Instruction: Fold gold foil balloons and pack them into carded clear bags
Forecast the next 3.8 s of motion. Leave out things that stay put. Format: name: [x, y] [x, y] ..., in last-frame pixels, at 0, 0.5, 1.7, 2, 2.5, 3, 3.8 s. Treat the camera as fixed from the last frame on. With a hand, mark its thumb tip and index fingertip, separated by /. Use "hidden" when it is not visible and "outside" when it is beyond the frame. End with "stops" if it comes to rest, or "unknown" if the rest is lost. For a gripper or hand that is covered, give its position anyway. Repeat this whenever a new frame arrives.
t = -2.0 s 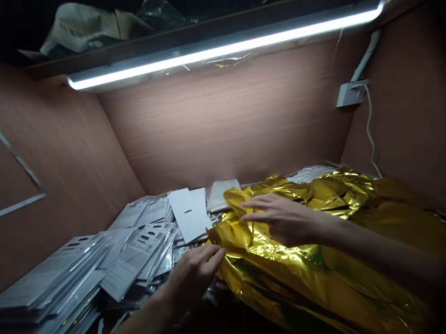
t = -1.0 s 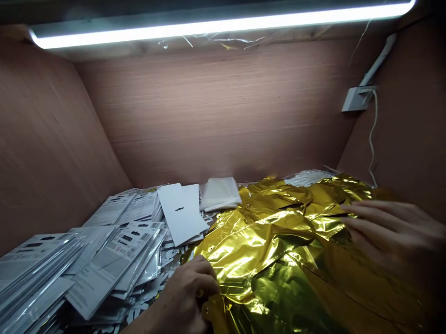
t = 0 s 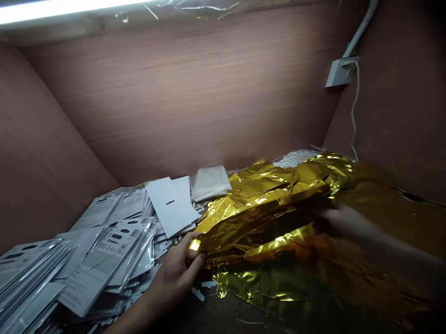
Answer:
gold foil balloon: [258, 229] [246, 234] [250, 249] [249, 255] [246, 260] [240, 265] [225, 265]
left hand: [205, 253]/[208, 241] [206, 245]/[201, 227] [240, 285]/[254, 259] [243, 290]/[252, 267] [231, 281]/[246, 270] [223, 297]/[242, 277] [202, 280]/[212, 275]
right hand: [302, 211]/[301, 213] [265, 256]/[245, 231] [259, 258]/[252, 260] [260, 258]/[259, 261] [259, 258]/[261, 266] [248, 273]/[236, 256] [264, 272]/[242, 266]

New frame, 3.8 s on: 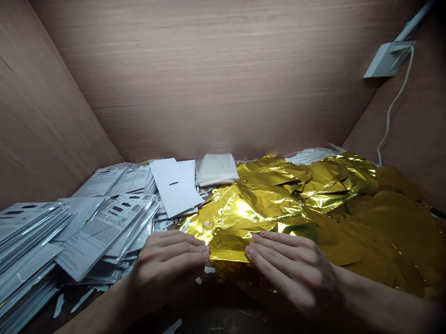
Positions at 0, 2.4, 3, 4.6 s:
gold foil balloon: [229, 253] [233, 252] [261, 251] [261, 235]
right hand: [272, 266]/[248, 257] [273, 217]/[268, 199] [277, 213]/[270, 196] [279, 206]/[281, 190]

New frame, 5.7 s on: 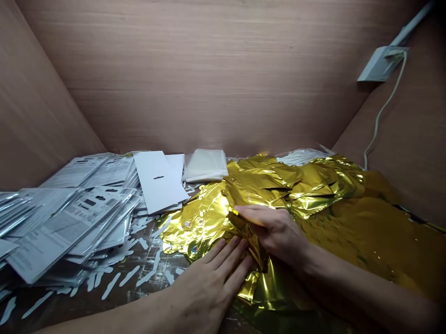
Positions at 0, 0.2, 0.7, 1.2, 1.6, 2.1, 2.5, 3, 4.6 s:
gold foil balloon: [252, 255] [241, 255] [236, 253] [235, 247] [238, 247] [241, 245] [236, 245] [241, 244] [241, 229]
left hand: [244, 333]/[257, 260] [244, 325]/[245, 265] [224, 277]/[235, 280] [217, 262]/[229, 278] [230, 244]/[235, 214] [224, 259]/[245, 221] [220, 250]/[226, 226] [224, 249]/[240, 225] [235, 245]/[235, 215]
right hand: [248, 223]/[235, 219] [254, 240]/[233, 231] [248, 248]/[230, 235] [245, 244]/[245, 250] [243, 250]/[242, 250] [241, 254]/[249, 248] [240, 255]/[246, 246] [241, 252]/[248, 255] [243, 217]/[238, 205]

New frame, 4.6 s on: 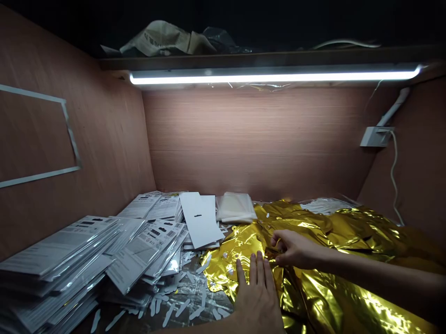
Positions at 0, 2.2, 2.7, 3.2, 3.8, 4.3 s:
gold foil balloon: [280, 274] [313, 243] [313, 248] [313, 291] [314, 332] outside
white folding card with printed back: hidden [203, 196] [238, 222] [250, 247] [264, 275] [265, 277]
left hand: [275, 293]/[271, 258] [192, 205]/[189, 203] [242, 279]/[243, 286] unknown
right hand: [281, 261]/[274, 247] [324, 226]/[318, 209] [325, 230]/[321, 213] [310, 293]/[292, 271] [316, 327]/[295, 322] [319, 328]/[300, 323]

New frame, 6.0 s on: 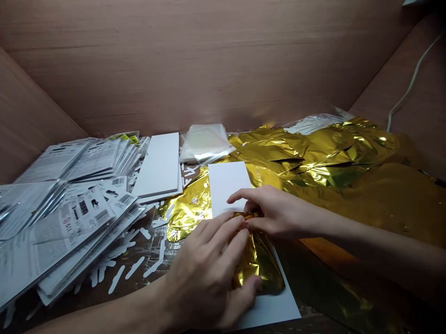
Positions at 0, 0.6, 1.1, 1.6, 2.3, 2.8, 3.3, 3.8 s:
gold foil balloon: [256, 262] [253, 246] [258, 256] [251, 240] hidden hidden hidden hidden
white folding card with printed back: [236, 218] [236, 210] [233, 204] [236, 192] [249, 238] [248, 245] [243, 217] [226, 193]
left hand: [252, 270]/[254, 236] [251, 282]/[255, 245] [246, 287]/[252, 250] [237, 275]/[251, 226] [246, 271]/[273, 254] [233, 213]/[229, 196] [220, 193]/[221, 205] [198, 181]/[205, 191]
right hand: [244, 225]/[227, 206] [244, 205]/[241, 189] [247, 200]/[241, 179] [250, 194]/[249, 195] [255, 215]/[268, 221] [249, 244]/[246, 207] [248, 202]/[235, 149] [236, 184]/[239, 200]

